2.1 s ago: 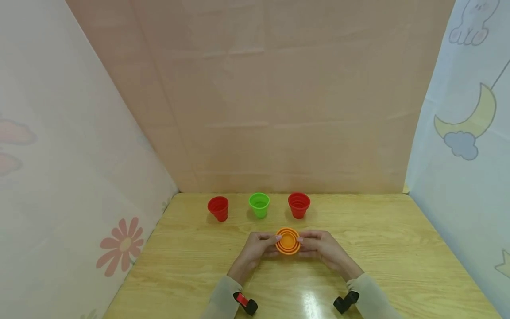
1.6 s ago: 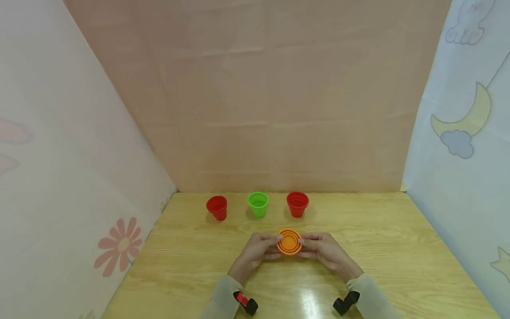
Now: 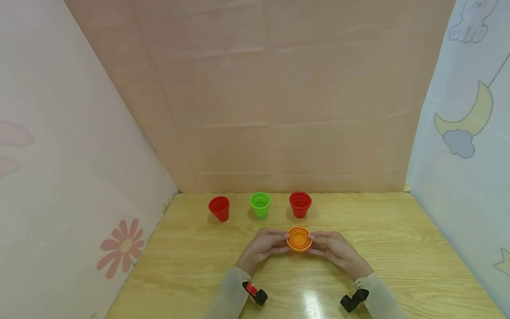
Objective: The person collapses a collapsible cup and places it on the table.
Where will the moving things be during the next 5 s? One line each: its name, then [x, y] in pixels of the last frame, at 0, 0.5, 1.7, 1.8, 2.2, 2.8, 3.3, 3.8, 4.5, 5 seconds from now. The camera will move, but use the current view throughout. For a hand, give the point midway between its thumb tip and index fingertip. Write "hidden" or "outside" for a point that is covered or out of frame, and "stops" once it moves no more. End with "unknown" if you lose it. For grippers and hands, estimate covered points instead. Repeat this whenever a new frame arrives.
orange collapsible cup: [299, 239] [313, 232] [346, 217] [347, 215] [345, 212] stops
left hand: [295, 238] [310, 232] [344, 217] [344, 216] [344, 213] [343, 211] [343, 211] [341, 211] [341, 220] [331, 218]
right hand: [312, 240] [329, 233] [364, 218] [365, 218] [362, 214] [360, 212] [360, 209] [360, 210] [363, 204] [348, 198]

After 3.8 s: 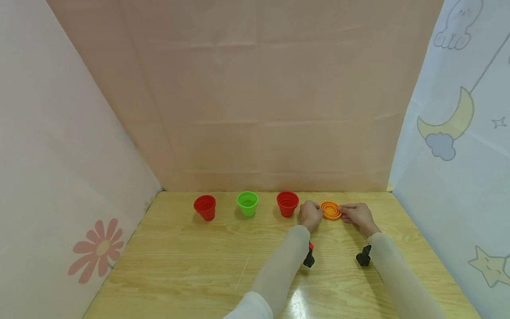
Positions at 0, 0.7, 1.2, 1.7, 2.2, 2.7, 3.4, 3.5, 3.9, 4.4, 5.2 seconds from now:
red collapsible cup: [288, 204] [288, 204] [288, 204] [288, 204] [288, 204] [288, 204] [289, 204] [289, 204] [289, 204] [288, 208] [282, 221]
left hand: [328, 211] [328, 220] [318, 218] [292, 203] [283, 200] [286, 201] [292, 206] [292, 207] [292, 206] [292, 211] [283, 225]
right hand: [346, 210] [349, 204] [335, 198] [321, 197] [311, 202] [299, 205] [298, 205] [298, 205] [298, 206] [297, 209] [293, 224]

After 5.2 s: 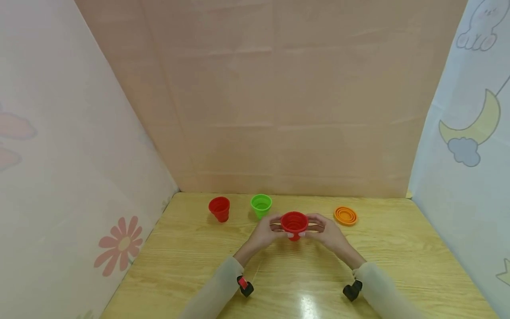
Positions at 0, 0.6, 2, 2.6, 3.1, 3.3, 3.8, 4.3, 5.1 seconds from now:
red collapsible cup: [294, 224] [289, 232] [290, 243] [292, 242] [294, 239] [293, 239] [290, 238] stops
left hand: [296, 229] [289, 236] [290, 242] [285, 233] [289, 236] stops
right hand: [306, 228] [299, 236] stops

